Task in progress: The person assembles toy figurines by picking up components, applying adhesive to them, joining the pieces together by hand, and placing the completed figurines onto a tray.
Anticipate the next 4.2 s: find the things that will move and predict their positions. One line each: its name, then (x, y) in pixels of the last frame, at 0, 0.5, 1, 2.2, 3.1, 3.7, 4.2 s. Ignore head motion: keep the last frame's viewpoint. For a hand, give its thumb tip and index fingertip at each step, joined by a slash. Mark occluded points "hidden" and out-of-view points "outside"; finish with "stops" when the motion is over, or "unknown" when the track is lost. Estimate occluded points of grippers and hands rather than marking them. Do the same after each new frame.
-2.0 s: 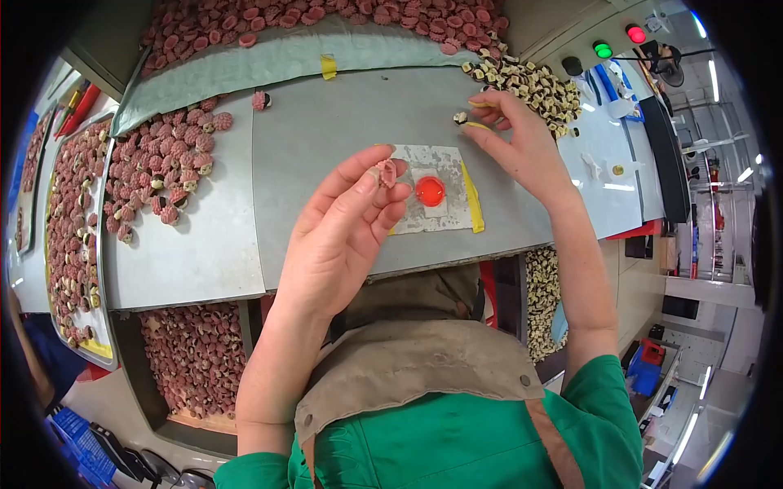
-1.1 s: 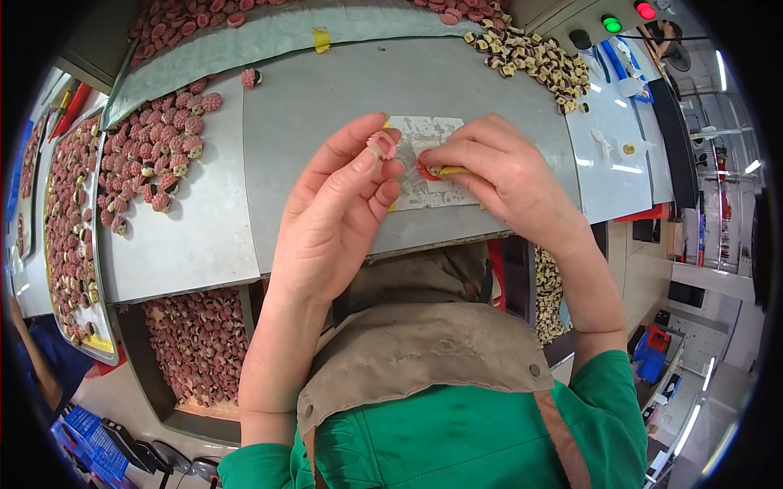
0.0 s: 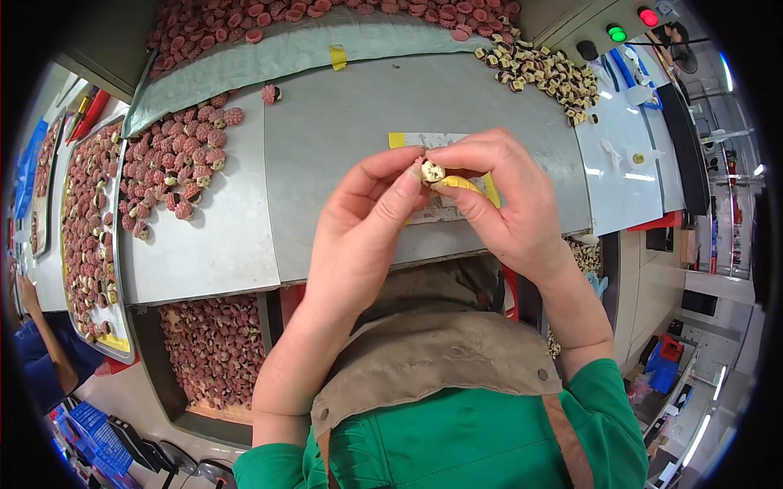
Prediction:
pink toy cap: (420, 169) (433, 183) (446, 196) hidden hidden hidden hidden
cream and black figurine body: (432, 172) (448, 187) (458, 202) hidden hidden hidden hidden
pink toy cap: hidden hidden hidden hidden (417, 165) (403, 165) (400, 162)
cream and black figurine body: hidden hidden hidden (515, 96) (499, 113) (489, 111) (448, 174)
left hand: (411, 178)/(422, 154) (428, 198)/(427, 159) (457, 215)/(419, 138) (257, 33)/(250, 23) (390, 158)/(415, 137) (370, 164)/(396, 136) (369, 166)/(390, 136)
right hand: (446, 188)/(439, 160) (455, 202)/(454, 171) (444, 212)/(449, 184) (523, 106)/(527, 91) (504, 126)/(501, 107) (501, 119)/(495, 101) (469, 185)/(458, 166)

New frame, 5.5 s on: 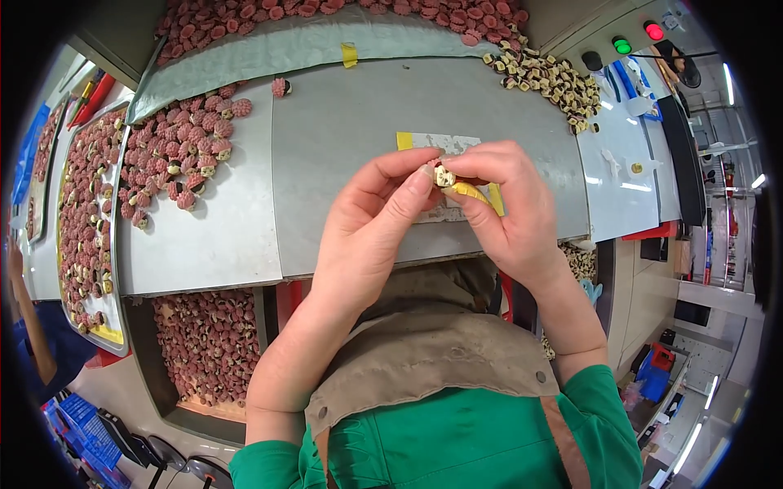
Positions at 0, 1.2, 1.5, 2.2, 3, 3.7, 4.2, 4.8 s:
pink toy cap: hidden hidden hidden hidden (417, 171) (405, 164) stops
cream and black figurine body: hidden hidden hidden hidden (500, 134) (500, 134) (452, 184) (452, 183)
left hand: (419, 176)/(431, 153) (213, 143)/(208, 124) (98, 175)/(91, 164) (306, 18)/(293, 9) (420, 173)/(418, 146) (380, 167)/(400, 135) stops
right hand: (454, 193)/(454, 164) (528, 143)/(524, 114) (538, 107)/(536, 86) (524, 105)/(527, 79) (509, 144)/(505, 124) (515, 146)/(510, 129) (475, 192)/(459, 173) (472, 191)/(458, 172)

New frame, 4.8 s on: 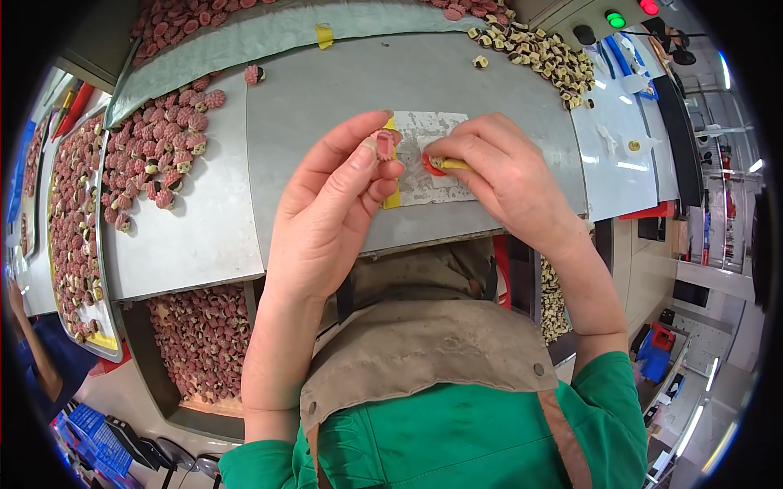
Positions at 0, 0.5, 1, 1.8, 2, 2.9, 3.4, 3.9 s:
pink toy cap: (384, 145) (393, 149) (403, 151) (410, 177) hidden hidden hidden hidden
cream and black figurine body: (436, 163) (420, 147) (414, 159) (419, 183) (327, 149) hidden hidden hidden
white glue bottle: (634, 83) (634, 83) (634, 83) (634, 83) (634, 83) (634, 83) (568, 149) (501, 171)
left hand: (357, 150)/(377, 116) (365, 151)/(389, 126) (386, 162)/(388, 127) (422, 195)/(390, 117) (311, 160)/(300, 119) (327, 134)/(336, 93) (389, 205)/(386, 124) (384, 204)/(381, 130)
right hand: (458, 170)/(441, 150) (440, 160)/(430, 131) (419, 175)/(421, 139) (413, 199)/(421, 170) (456, 190)/(452, 148) (641, 137)/(655, 146) (559, 165)/(570, 132) (508, 190)/(510, 157)

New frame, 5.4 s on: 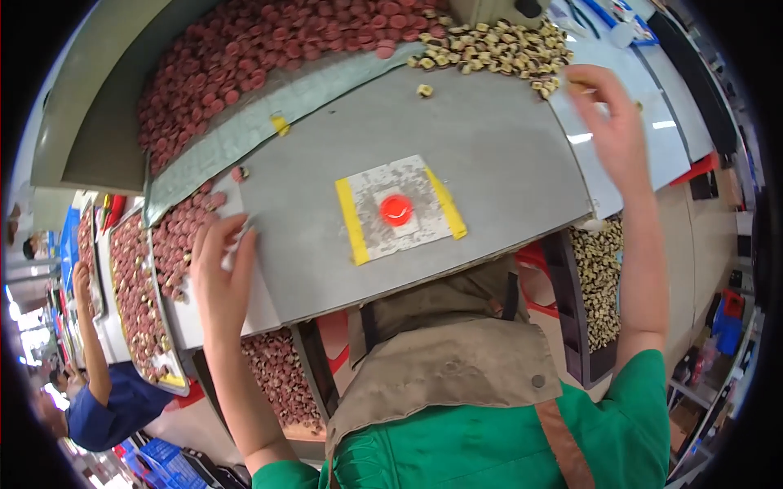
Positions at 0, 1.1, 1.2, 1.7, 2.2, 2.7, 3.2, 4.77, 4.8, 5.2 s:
pink toy cap: hidden hidden (256, 120) (317, 210) (328, 218) (332, 218) (351, 223) (320, 241) (320, 241) hidden
cream and black figurine body: (425, 90) (464, 139) (467, 140) (471, 144) (467, 145) (400, 211) (401, 205) (334, 240) (291, 236) hidden
left hand: (250, 235)/(243, 219) (248, 98)/(246, 84) (252, 113)/(255, 98) (307, 219)/(310, 183) (304, 228)/(326, 190) (317, 233)/(327, 195) (329, 230)/(350, 203) (327, 244)/(309, 204) (278, 240)/(274, 213) (137, 283)/(127, 277)
right hand: (575, 93)/(570, 72) (465, 157)/(450, 136) (470, 158)/(450, 135) (481, 156)/(467, 122) (475, 155)/(465, 138) (411, 221)/(389, 208) (396, 223)/(382, 202) (391, 244)/(380, 214) (404, 229)/(394, 196) (547, 99)/(549, 82)

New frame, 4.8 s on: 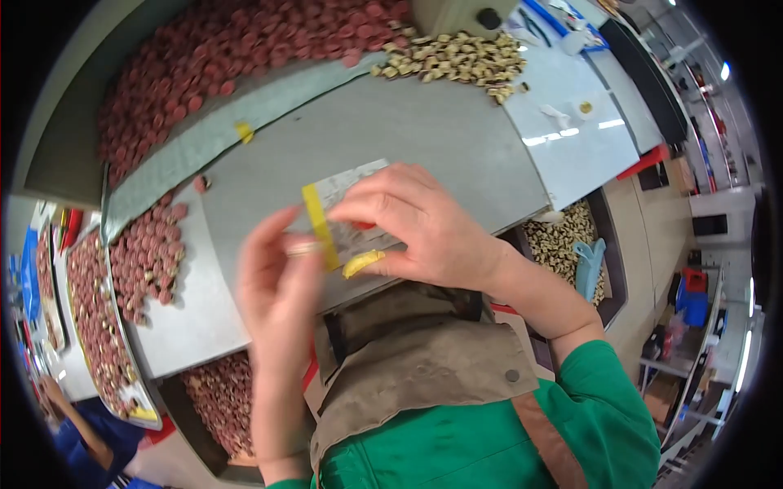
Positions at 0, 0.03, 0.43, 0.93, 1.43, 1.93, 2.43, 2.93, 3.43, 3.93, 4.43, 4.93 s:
cream and black figurine body: (306, 247) (261, 244) hidden hidden hidden hidden hidden hidden hidden hidden hidden hidden
pink toy cap: hidden hidden hidden hidden (250, 193) (316, 231) (310, 237) (327, 234) (328, 228) (350, 245) (309, 255) hidden
cream and black figurine body: hidden hidden (512, 94) (442, 162) (444, 163) (435, 169) (364, 216) (363, 215) (335, 230) (359, 247) (317, 258) hidden
left hand: (304, 249)/(282, 208) (251, 247)/(243, 219) (97, 304)/(86, 297) (230, 94)/(223, 89) (231, 202)/(243, 173) (291, 239)/(312, 206) (289, 248)/(305, 210) (307, 244)/(319, 211) (320, 245)/(330, 216) (338, 257)/(307, 200) (308, 269)/(275, 217) (98, 280)/(92, 276)
right hand: (370, 246)/(361, 214) (382, 230)/(374, 196) (511, 104)/(513, 88) (450, 172)/(446, 144) (452, 177)/(445, 149) (455, 173)/(439, 159) (388, 221)/(367, 204) (378, 223)/(364, 203) (348, 242)/(337, 217) (350, 264)/(339, 237) (384, 234)/(366, 195) (496, 121)/(489, 100)

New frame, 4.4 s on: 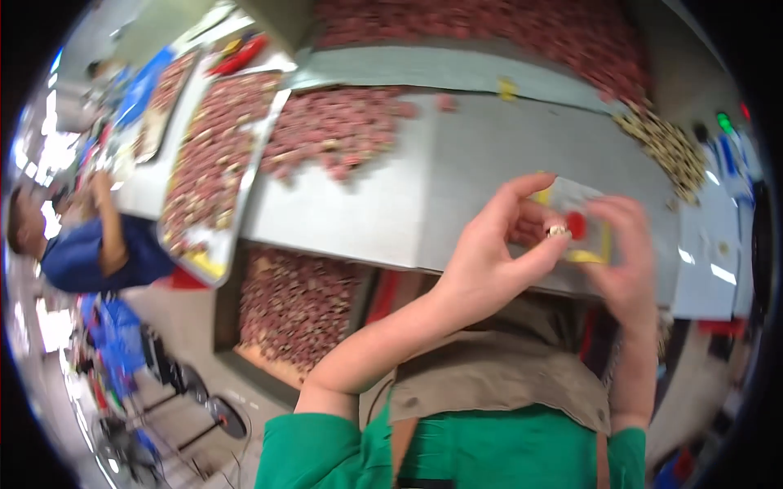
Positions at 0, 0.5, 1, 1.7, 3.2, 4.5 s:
pink toy cap: hidden hidden hidden (567, 203) (565, 210) (582, 236)
cream and black figurine body: (672, 204) (670, 205) (677, 221) (644, 203) (584, 219) (586, 243)
left hand: (548, 234)/(538, 176) (257, 114)/(251, 107) (457, 38)/(444, 29) (557, 198)/(568, 179) (556, 210)/(565, 192) (589, 253)/(579, 196)
right hand: (593, 246)/(604, 209) (672, 212)/(675, 193) (667, 220)/(676, 209) (643, 212)/(643, 191) (591, 231)/(591, 215) (581, 247)/(593, 231)

